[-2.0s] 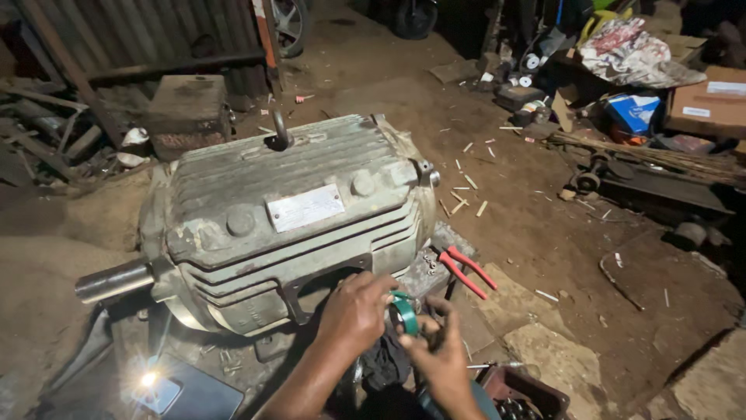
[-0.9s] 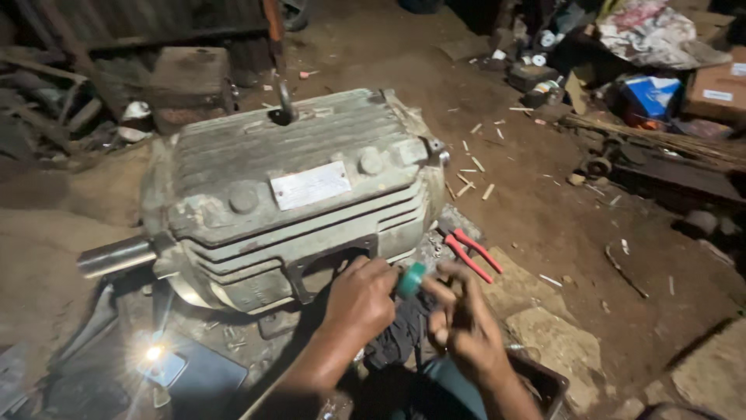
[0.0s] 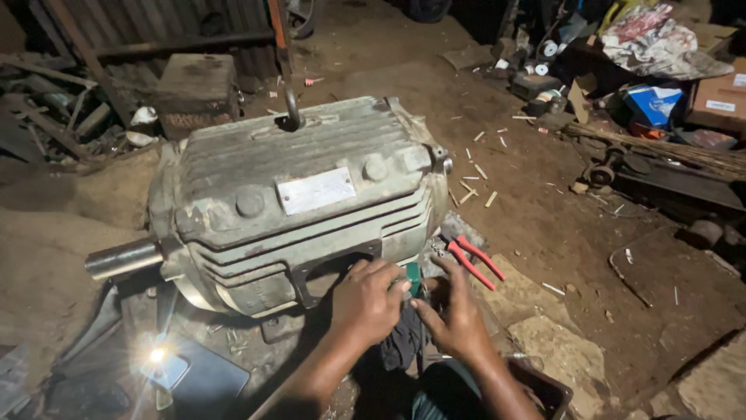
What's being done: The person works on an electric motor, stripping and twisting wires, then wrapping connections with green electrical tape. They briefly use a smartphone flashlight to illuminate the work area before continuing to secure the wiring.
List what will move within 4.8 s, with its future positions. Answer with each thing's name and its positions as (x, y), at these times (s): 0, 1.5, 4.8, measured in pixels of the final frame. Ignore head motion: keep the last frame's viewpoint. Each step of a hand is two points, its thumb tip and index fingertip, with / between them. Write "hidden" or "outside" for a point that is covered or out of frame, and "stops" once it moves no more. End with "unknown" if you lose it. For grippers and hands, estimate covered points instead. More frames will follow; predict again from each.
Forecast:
green electrical tape roll: (411, 279) (417, 294) hidden
right hand: (417, 302)/(437, 256) (425, 302)/(409, 287) unknown

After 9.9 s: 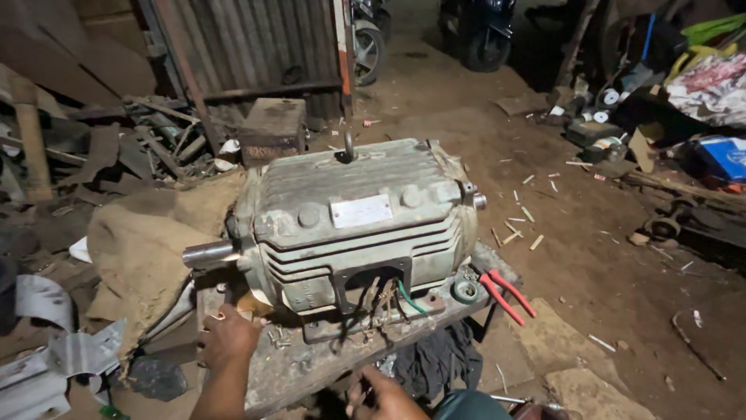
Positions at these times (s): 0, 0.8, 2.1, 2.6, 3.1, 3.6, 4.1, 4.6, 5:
blue smartphone: (211, 306) (239, 353) stops
left hand: (267, 317)/(225, 304) (359, 306)/(353, 291) (377, 301)/(387, 281) (366, 311)/(360, 291) (371, 312)/(363, 307) (371, 317)/(368, 316) (387, 317)/(382, 311) (379, 304)/(385, 311) (374, 303)/(379, 303)
right hand: (347, 400)/(341, 372) (441, 330)/(449, 325) (460, 326)/(471, 322) (482, 333)/(496, 331) (410, 335)/(417, 334) (378, 338)/(383, 320) (371, 341)/(380, 331) (382, 341)/(387, 337) (406, 355)/(410, 354)

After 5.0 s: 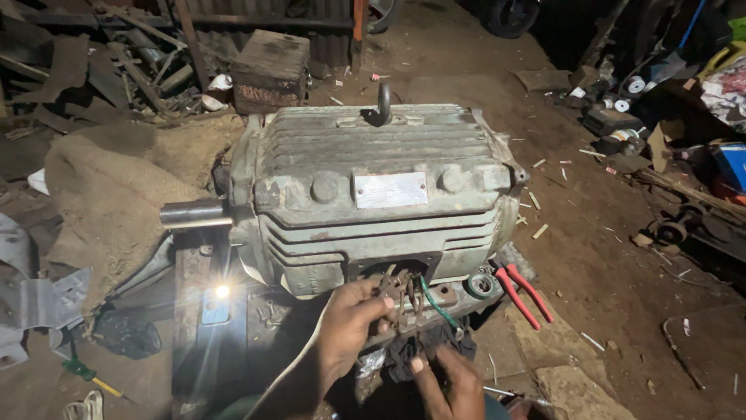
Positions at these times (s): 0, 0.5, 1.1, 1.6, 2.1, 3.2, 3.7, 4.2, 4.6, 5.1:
bunch of brown motor wires with ring terminals: (397, 296) (408, 300) (407, 284) (401, 302) (397, 300) stops
left hand: (392, 301)/(397, 301) (429, 374)/(421, 352) (416, 313)/(415, 262) (423, 348)/(424, 303) (406, 320)/(407, 319) (417, 339)/(416, 336) (421, 341)/(410, 341) (394, 327)/(389, 317) (379, 321)/(378, 281) (379, 316)/(384, 278)
right hand: (420, 361)/(424, 360) (419, 379)/(422, 361) (423, 364)/(432, 363) (437, 356)/(444, 370) (435, 355)/(437, 369) (432, 375)/(431, 362) (430, 376)/(423, 354) (448, 356)/(435, 348) (440, 357)/(428, 350) (436, 357)/(428, 347)

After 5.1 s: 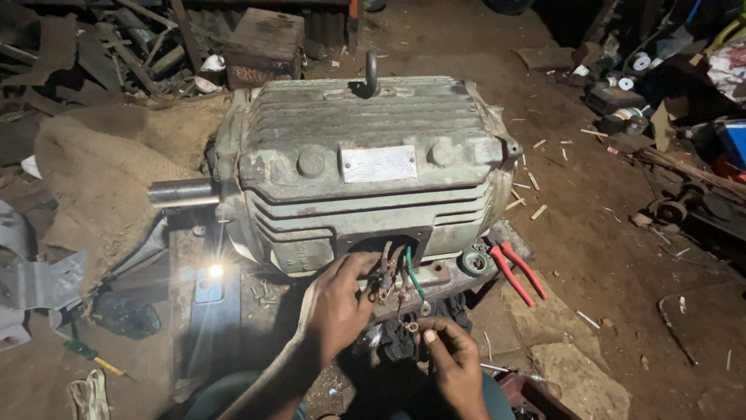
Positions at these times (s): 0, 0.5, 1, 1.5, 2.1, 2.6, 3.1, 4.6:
left hand: (369, 292)/(373, 253) (373, 292)/(374, 264) (421, 317)/(418, 329) (426, 326)/(423, 337) (418, 318)/(397, 306) (387, 284)/(375, 251) (371, 275)/(370, 262) (387, 286)/(393, 288)
right hand: (427, 332)/(419, 323) (429, 333)/(424, 319) (434, 332)/(426, 322) (442, 328)/(432, 319) (418, 340)/(414, 331) (421, 338)/(422, 321) (421, 342)/(424, 337) (420, 343)/(422, 337)

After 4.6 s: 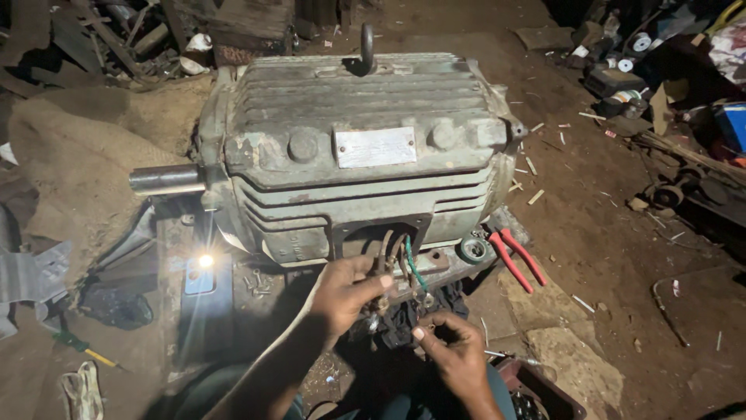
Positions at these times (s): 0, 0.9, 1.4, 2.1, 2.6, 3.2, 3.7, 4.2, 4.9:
green-taped motor wire: (414, 266) (414, 266) (413, 267) (432, 255) (436, 249) (422, 268) hidden hidden (434, 265)
bunch of brown motor wires with ring terminals: (386, 272) (380, 272) (379, 270) (384, 266) (385, 267) (369, 281) hidden hidden (385, 269)
left hand: (385, 277)/(391, 278) (370, 287)/(383, 282) (370, 287)/(374, 273) (367, 282)/(372, 268) (371, 286)/(378, 272) (370, 302)/(385, 301) unknown
right hand: (419, 333)/(421, 327) (434, 321)/(442, 307) (420, 295)/(431, 272) (454, 262)/(451, 253) (459, 258)/(454, 248) (430, 307)/(441, 287) (456, 303)/(458, 290) (423, 313)/(433, 295) (452, 292)/(454, 277)

